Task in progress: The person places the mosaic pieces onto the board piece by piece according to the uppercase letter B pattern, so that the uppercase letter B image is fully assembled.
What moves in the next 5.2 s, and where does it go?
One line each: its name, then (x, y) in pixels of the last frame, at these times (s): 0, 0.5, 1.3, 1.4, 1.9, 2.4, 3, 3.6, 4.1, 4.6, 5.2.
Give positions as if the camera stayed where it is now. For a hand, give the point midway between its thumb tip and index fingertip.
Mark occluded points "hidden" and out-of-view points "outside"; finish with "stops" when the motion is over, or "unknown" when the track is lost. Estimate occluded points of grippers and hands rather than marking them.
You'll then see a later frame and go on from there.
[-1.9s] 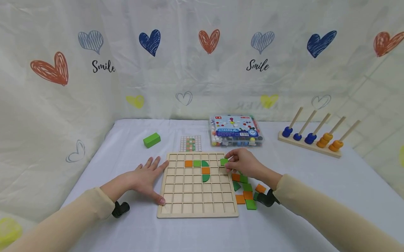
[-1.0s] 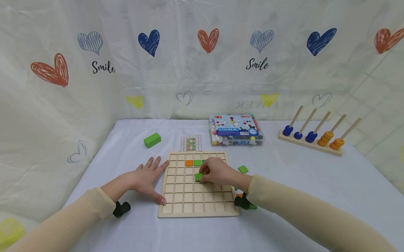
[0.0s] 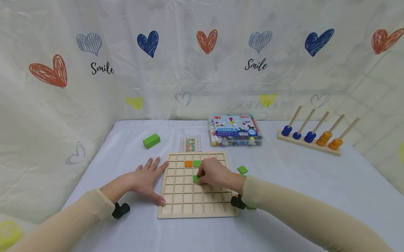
light green square tile: (242, 170) (242, 170) (243, 170) (242, 170) (242, 170) (238, 161) (205, 162) (191, 167) (188, 171) stops
right hand: (202, 183) (202, 179) (243, 166) (245, 167) (248, 171) (244, 162) (213, 163) (196, 169) (193, 173) stops

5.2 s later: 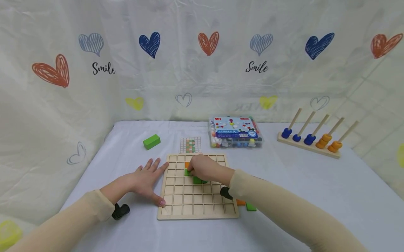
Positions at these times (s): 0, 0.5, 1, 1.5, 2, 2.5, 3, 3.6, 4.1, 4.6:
orange square tile: (236, 179) (236, 179) (236, 179) (236, 178) (235, 174) (233, 169) (206, 171) (189, 179) stops
right hand: (194, 174) (202, 169) (234, 168) (240, 179) (240, 177) (238, 170) (212, 172) (194, 183) stops

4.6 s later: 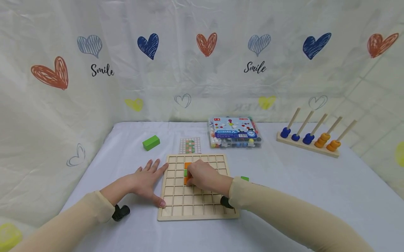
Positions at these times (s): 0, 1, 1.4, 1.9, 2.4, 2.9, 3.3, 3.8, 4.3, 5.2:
light green square tile: (245, 178) (245, 178) (245, 178) (243, 180) (241, 175) (240, 174) (225, 169) (197, 183) (188, 188) (187, 190)
right hand: (193, 185) (218, 173) (241, 173) (247, 181) (246, 178) (246, 176) (232, 171) (203, 185) (194, 190) (193, 194)

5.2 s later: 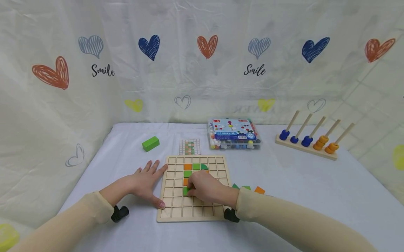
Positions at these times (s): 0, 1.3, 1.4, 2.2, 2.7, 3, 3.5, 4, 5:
orange square tile: (259, 190) hidden hidden (260, 193) (258, 192) (257, 188) (256, 184) (252, 177) (199, 188)
right hand: (192, 196) (212, 183) (217, 182) (260, 190) (263, 192) (262, 190) (261, 188) (258, 181) (204, 191)

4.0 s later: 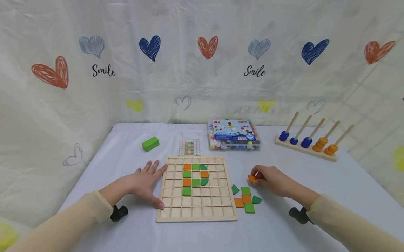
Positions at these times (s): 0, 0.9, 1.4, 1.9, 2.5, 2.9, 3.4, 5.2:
orange square tile: (252, 178) (198, 189) stops
dark green quarter-circle tile: (235, 190) (235, 190) (235, 190) (235, 190) (235, 190) (235, 190) (235, 190) (211, 188)
right hand: (258, 182) (204, 192) (201, 195) (202, 195) (209, 186) (238, 180) (239, 192) (216, 186)

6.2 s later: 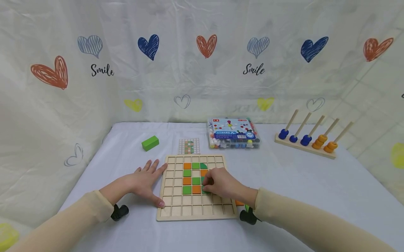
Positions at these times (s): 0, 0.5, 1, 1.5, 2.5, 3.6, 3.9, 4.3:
light green square tile: hidden hidden hidden hidden (246, 190) (242, 182) stops
right hand: (208, 190) (209, 191) (213, 190) (228, 185) (252, 192) (250, 184) stops

